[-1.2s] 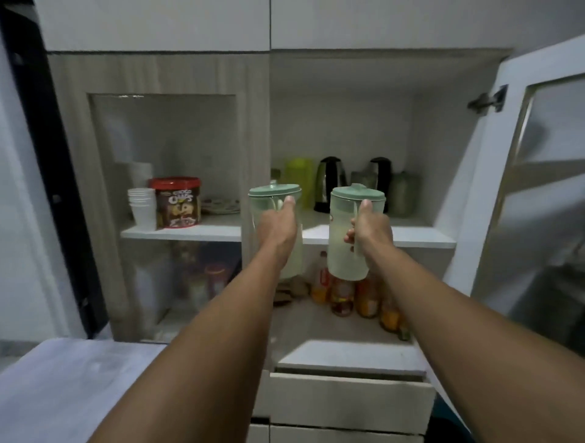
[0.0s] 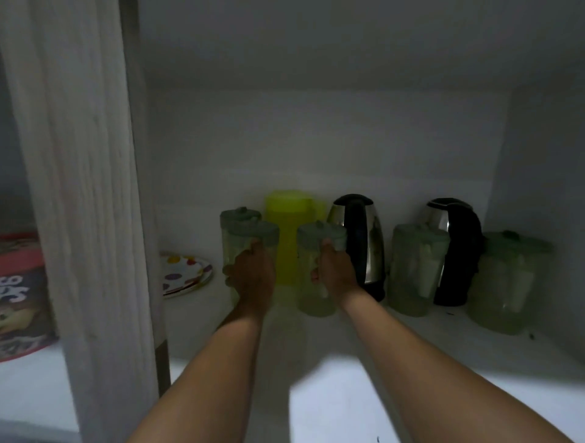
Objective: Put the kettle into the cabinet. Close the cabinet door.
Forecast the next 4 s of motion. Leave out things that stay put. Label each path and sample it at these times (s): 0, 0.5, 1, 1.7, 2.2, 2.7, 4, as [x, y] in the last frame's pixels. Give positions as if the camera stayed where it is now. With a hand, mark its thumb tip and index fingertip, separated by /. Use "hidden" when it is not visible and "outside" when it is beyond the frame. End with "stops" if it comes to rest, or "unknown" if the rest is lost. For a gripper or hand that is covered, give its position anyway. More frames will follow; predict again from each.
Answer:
left hand: [247, 251]/[244, 246] [254, 262]/[228, 281] [430, 374]/[401, 370] unknown
right hand: [325, 237]/[312, 260] [344, 248]/[363, 266] outside unknown

